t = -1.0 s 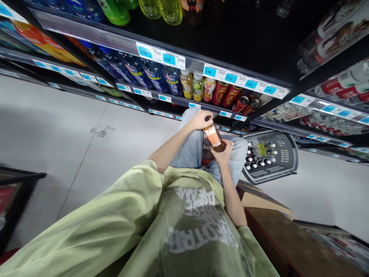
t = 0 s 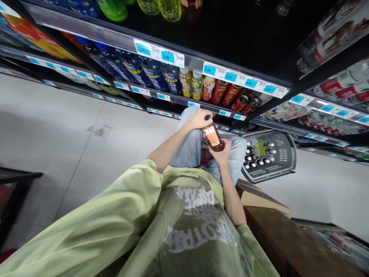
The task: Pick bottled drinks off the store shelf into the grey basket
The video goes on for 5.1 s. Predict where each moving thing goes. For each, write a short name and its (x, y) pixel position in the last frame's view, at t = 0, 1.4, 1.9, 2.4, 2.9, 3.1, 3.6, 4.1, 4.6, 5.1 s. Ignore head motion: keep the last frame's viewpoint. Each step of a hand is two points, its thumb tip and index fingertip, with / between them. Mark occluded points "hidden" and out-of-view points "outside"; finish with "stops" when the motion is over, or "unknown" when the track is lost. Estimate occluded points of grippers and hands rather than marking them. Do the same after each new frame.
peach-label tea bottle with black cap: (213, 136) (214, 136) (210, 135) (212, 139) (222, 163) (232, 160) (273, 158) (258, 143) (248, 143) (251, 143)
left hand: (209, 120)/(210, 122) (210, 118)/(210, 121) (213, 120)/(213, 115) (217, 149)/(213, 138) (220, 170)/(225, 158) (222, 151)/(224, 154) (222, 160)/(219, 158) (219, 164)/(216, 158) (215, 166)/(213, 158) (218, 164)/(215, 158)
right hand: (210, 146)/(220, 140) (223, 139)/(212, 143) (214, 147)/(216, 140) (214, 149)/(216, 150) (231, 154)/(232, 158) (250, 158)/(248, 162) (286, 164)/(279, 166) (260, 141)/(261, 142) (245, 140)/(249, 141) (253, 141)/(254, 141)

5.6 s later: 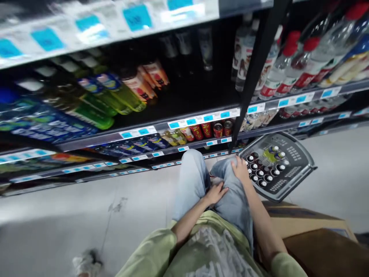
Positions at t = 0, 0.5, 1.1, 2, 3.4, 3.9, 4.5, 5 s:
peach-label tea bottle with black cap: (138, 85) (138, 85) (140, 88) (142, 94) (187, 191) (183, 199) (185, 188) (187, 185)
left hand: (228, 188)/(225, 189) (199, 158)/(203, 157) (136, 81)/(123, 63) (151, 95)/(139, 74) (187, 191)/(177, 186) (183, 182)/(181, 184) (177, 171)/(177, 173) (178, 170)/(177, 173)
right hand: (232, 162)/(236, 156) (231, 167)/(239, 159) (231, 166)/(238, 159) (231, 166)/(239, 159) (178, 206)/(186, 186) (174, 223)/(180, 211) (183, 213)/(192, 190) (192, 197)/(191, 194)

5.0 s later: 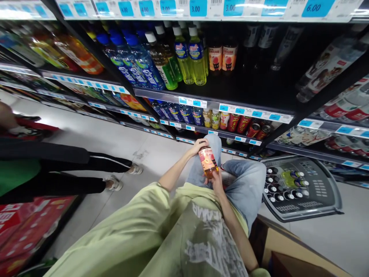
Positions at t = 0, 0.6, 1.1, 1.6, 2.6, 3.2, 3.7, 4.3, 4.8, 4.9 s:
peach-label tea bottle with black cap: (208, 161) (211, 159) (208, 160) (206, 161) (216, 166) (221, 180) (236, 186) (306, 188) (292, 182) (292, 182)
left hand: (209, 144)/(206, 146) (208, 144)/(206, 146) (207, 143)/(206, 145) (203, 143)/(202, 146) (217, 158)/(217, 150) (224, 188)/(229, 169) (231, 178)/(236, 181) (235, 192)/(235, 189) (231, 190)/(229, 187) (230, 190)/(229, 187)
right hand: (213, 171)/(210, 169) (223, 165)/(209, 173) (209, 173)/(213, 168) (209, 175)/(210, 167) (220, 168)/(217, 166) (235, 167)/(233, 174) (252, 178)/(252, 182) (317, 189)/(320, 193) (296, 182)/(299, 183) (294, 181)/(297, 182)

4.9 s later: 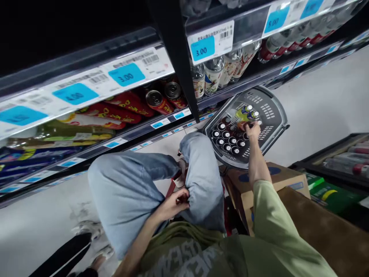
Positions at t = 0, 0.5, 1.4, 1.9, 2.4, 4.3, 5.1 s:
peach-label tea bottle with black cap: (245, 127) (240, 131) (238, 135) (237, 139) stops
left hand: (189, 206)/(186, 200) (187, 207)/(184, 201) (198, 213)/(189, 198) (198, 213)/(191, 194) (194, 203)/(191, 195) unknown
right hand: (247, 125)/(249, 123) (241, 128)/(243, 126) (221, 121)/(223, 120) (193, 154)/(201, 141) stops

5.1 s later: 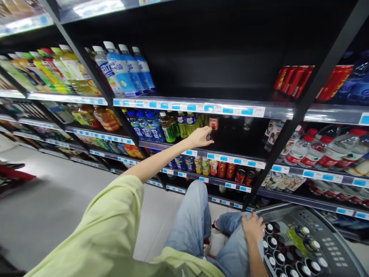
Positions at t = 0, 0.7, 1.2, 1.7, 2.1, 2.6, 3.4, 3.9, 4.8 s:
peach-label tea bottle with black cap: (207, 135) (191, 189) (190, 188) (195, 189) (193, 190) (202, 220) (202, 219) (199, 216) (208, 217)
left hand: (211, 143)/(209, 136) (197, 186)/(191, 180) (194, 182)/(193, 182) (200, 184)/(200, 183) (201, 187)/(198, 187) (207, 205)/(204, 202) (200, 195)/(198, 199) (191, 190)/(193, 196) (206, 197)/(207, 195)
right hand: (246, 214)/(253, 213) (247, 215)/(254, 214) (247, 214)/(254, 214) (247, 214)/(255, 214) (248, 214)/(255, 214) (249, 212)/(257, 212) (251, 215)/(258, 214) (251, 215)/(259, 214) (202, 238)/(212, 230)

